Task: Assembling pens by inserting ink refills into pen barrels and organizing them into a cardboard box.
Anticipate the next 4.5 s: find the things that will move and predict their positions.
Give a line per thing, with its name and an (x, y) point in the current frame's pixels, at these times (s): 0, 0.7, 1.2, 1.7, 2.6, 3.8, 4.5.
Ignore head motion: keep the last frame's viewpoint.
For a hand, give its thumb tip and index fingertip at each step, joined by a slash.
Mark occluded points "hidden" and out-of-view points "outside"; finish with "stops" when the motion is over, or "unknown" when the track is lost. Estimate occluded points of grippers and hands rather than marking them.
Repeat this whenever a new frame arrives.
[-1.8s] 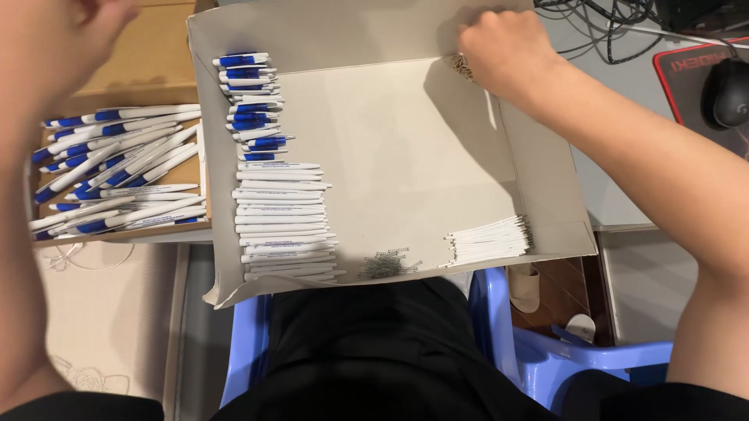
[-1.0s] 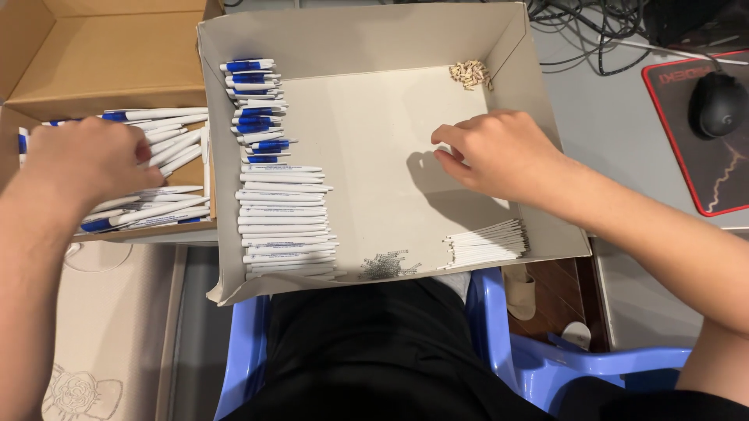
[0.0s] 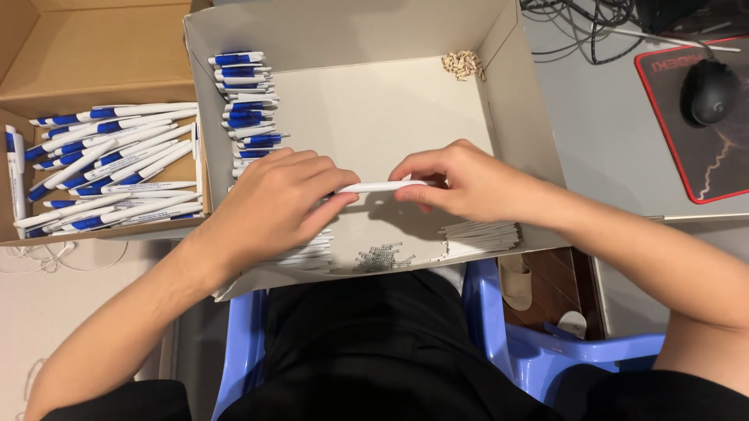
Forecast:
blue and white pen top: (212, 152) (332, 183) (333, 187) (341, 190) (335, 181) stops
left hand: (354, 198)/(356, 188) (329, 190)/(339, 179) (334, 196)/(342, 179) (333, 197)/(336, 206) (333, 186)/(340, 178) stops
right hand: (398, 198)/(388, 196) (400, 190)/(395, 183) (407, 173)/(410, 185) (404, 173)/(412, 187) (400, 168)/(401, 179) (401, 170)/(404, 180) (405, 177)/(407, 179)

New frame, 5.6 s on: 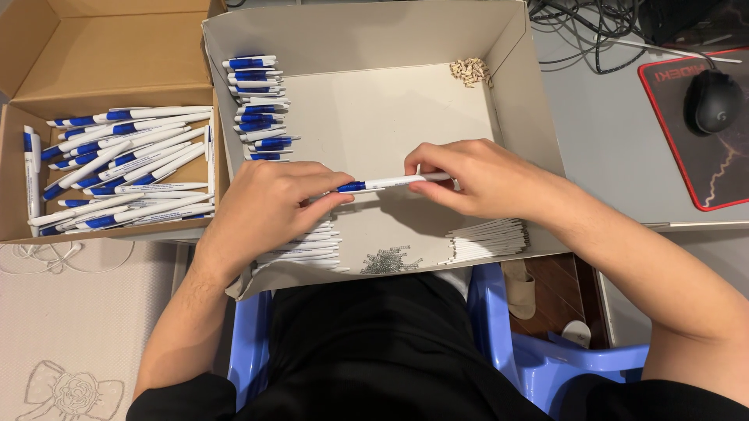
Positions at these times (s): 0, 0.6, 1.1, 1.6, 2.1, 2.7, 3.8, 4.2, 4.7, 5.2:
white pen barrel: (401, 180) (403, 180) (408, 172) (420, 165) (427, 139) (425, 183) hidden hidden hidden hidden
blue and white pen top: (350, 187) (351, 186) (354, 174) (327, 167) (335, 159) (381, 164) (250, 80) hidden hidden hidden
left hand: (342, 193)/(353, 183) (344, 196)/(356, 184) (340, 178)/(344, 186) (318, 175)/(331, 159) (331, 173)/(340, 145) (319, 168)/(381, 150) (243, 86)/(248, 75) (224, 101)/(233, 106) (257, 115)/(252, 111) (317, 121)/(304, 105)
right hand: (416, 185)/(410, 178) (416, 182)/(414, 182) (420, 178)/(415, 171) (429, 173)/(419, 160) (423, 140)/(442, 174) (408, 137)/(385, 176) (449, 146)/(451, 183) (450, 104)/(480, 131) (461, 41)/(491, 64) (439, 97)/(460, 120)

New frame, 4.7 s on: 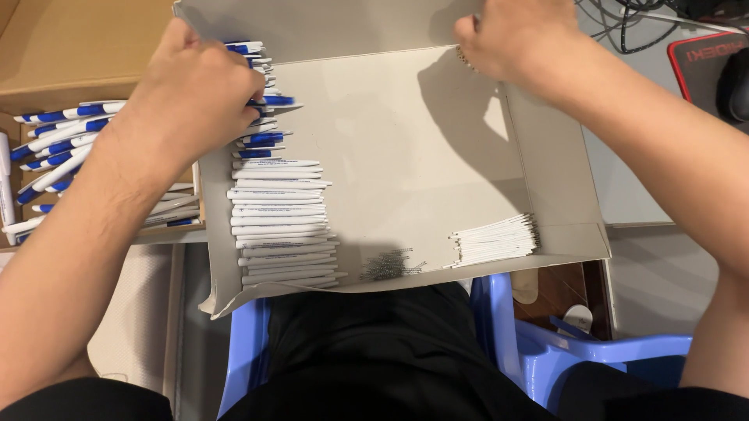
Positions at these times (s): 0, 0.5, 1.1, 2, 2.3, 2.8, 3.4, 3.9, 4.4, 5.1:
white pen barrel: hidden hidden (450, 112) (406, 142) (401, 151) (444, 142) (422, 148) (449, 139) (390, 220) (389, 247)
thin white ink refill: hidden hidden hidden hidden (389, 156) (367, 164) (364, 168) (359, 166) (350, 155) (368, 177)
small metal spring: hidden hidden hidden hidden hidden hidden (397, 160) (433, 153) hidden hidden
left hand: (240, 109)/(235, 105) (308, 114)/(293, 96) (193, 29)/(199, 33) (384, 166)/(385, 149) (382, 164)/(383, 177) (315, 180)/(320, 191) (318, 181)/(326, 182) (295, 189)/(303, 205) (289, 167)/(295, 173) (314, 171)/(302, 193)
right hand: (470, 20)/(504, 46) (444, 88)/(467, 112) (441, 107)/(460, 117) (410, 150)/(412, 134) (412, 153)/(413, 142) (447, 147)/(439, 133) (420, 163)/(419, 153) (449, 154)/(444, 144) (398, 227)/(400, 228) (405, 246)/(405, 252)

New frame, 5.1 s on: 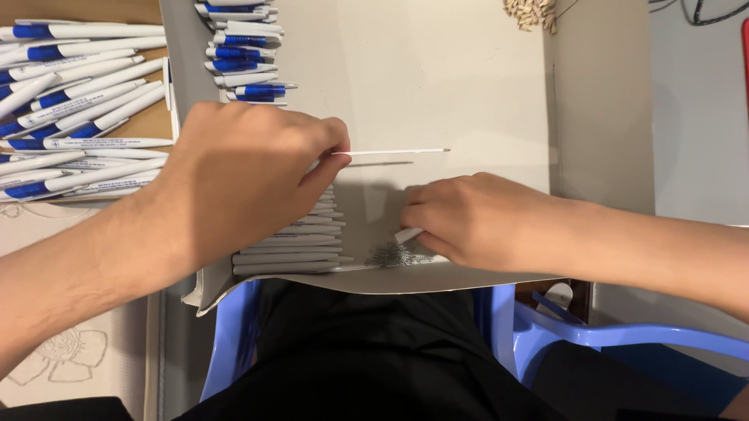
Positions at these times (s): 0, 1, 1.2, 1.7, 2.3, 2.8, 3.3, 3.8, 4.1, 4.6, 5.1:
white pen barrel: (408, 235) (492, 185) (500, 200) (495, 170) (408, 145) (283, 134) (254, 148) (270, 147) hidden hidden hidden
thin white ink refill: (392, 152) (472, 200) (483, 206) hidden hidden hidden hidden hidden hidden hidden hidden
white pen barrel: hidden hidden hidden hidden hidden hidden hidden (122, 110) (117, 7) (435, 168) (434, 152)
blue and white pen top: hidden hidden hidden hidden hidden hidden hidden hidden hidden (355, 174) (354, 153)
left hand: (329, 140)/(312, 164) (388, 207)/(385, 200) (385, 219)/(395, 225) (387, 209)/(375, 223) (352, 147)/(342, 132) (169, 49)/(140, 16) (95, 137)/(94, 122) (78, 112)/(77, 106) (55, 43)/outside (391, 195)/(409, 165) (364, 166)/(385, 142)
right hand: (424, 233)/(422, 238) (512, 183)/(499, 184) (534, 196)/(523, 201) (533, 182)/(494, 138) (438, 161)/(415, 140) (330, 136)/(337, 141) (295, 148)/(293, 148) (401, 100)/(387, 94) (521, 100)/(503, 90) (464, 171)/(444, 163) (460, 163)/(437, 153)

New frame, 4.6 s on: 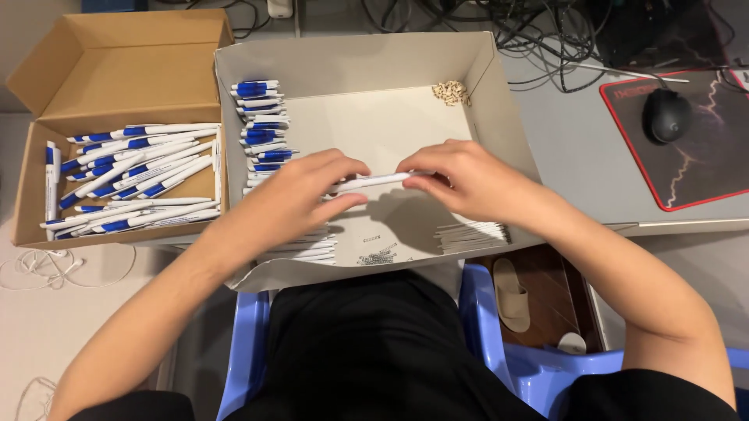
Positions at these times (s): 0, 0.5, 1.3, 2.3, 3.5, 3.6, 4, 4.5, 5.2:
left hand: (360, 197)/(369, 177) (343, 184)/(356, 170) (340, 185)/(350, 177) (339, 196)/(360, 196) (334, 194)/(344, 185) (333, 192)/(345, 185) (332, 197)/(341, 191) (339, 196)/(349, 189) (340, 194)/(352, 187)
right hand: (406, 180)/(394, 178) (404, 178)/(390, 174) (407, 181)/(397, 176) (406, 177)/(412, 188) (410, 177)/(401, 174) (411, 172)/(410, 179) (409, 180)/(412, 177) (410, 188)/(411, 179) (408, 190)/(408, 186)

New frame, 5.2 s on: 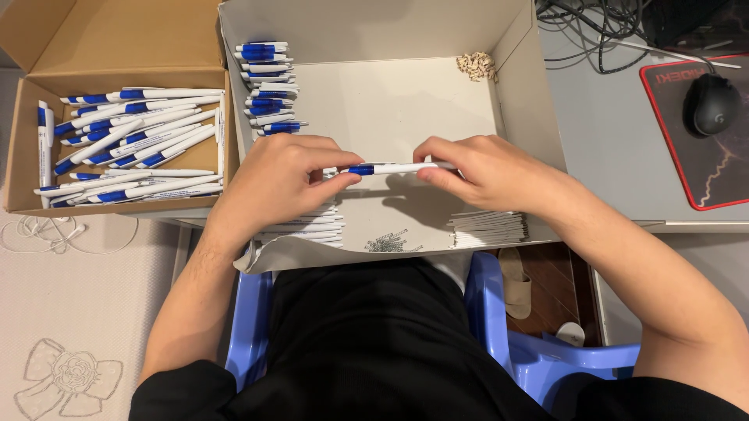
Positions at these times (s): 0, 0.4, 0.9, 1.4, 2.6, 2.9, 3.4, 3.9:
white pen barrel: (410, 167) (412, 166) (412, 168) (414, 168) (411, 169) (416, 171) (416, 172) (426, 161)
left hand: (351, 175)/(364, 167) (351, 175)/(364, 166) (353, 174)/(366, 165) (352, 176)/(365, 166) (352, 174)/(365, 168) (351, 175)/(364, 168) (354, 162)/(343, 192) (352, 155)/(360, 162)

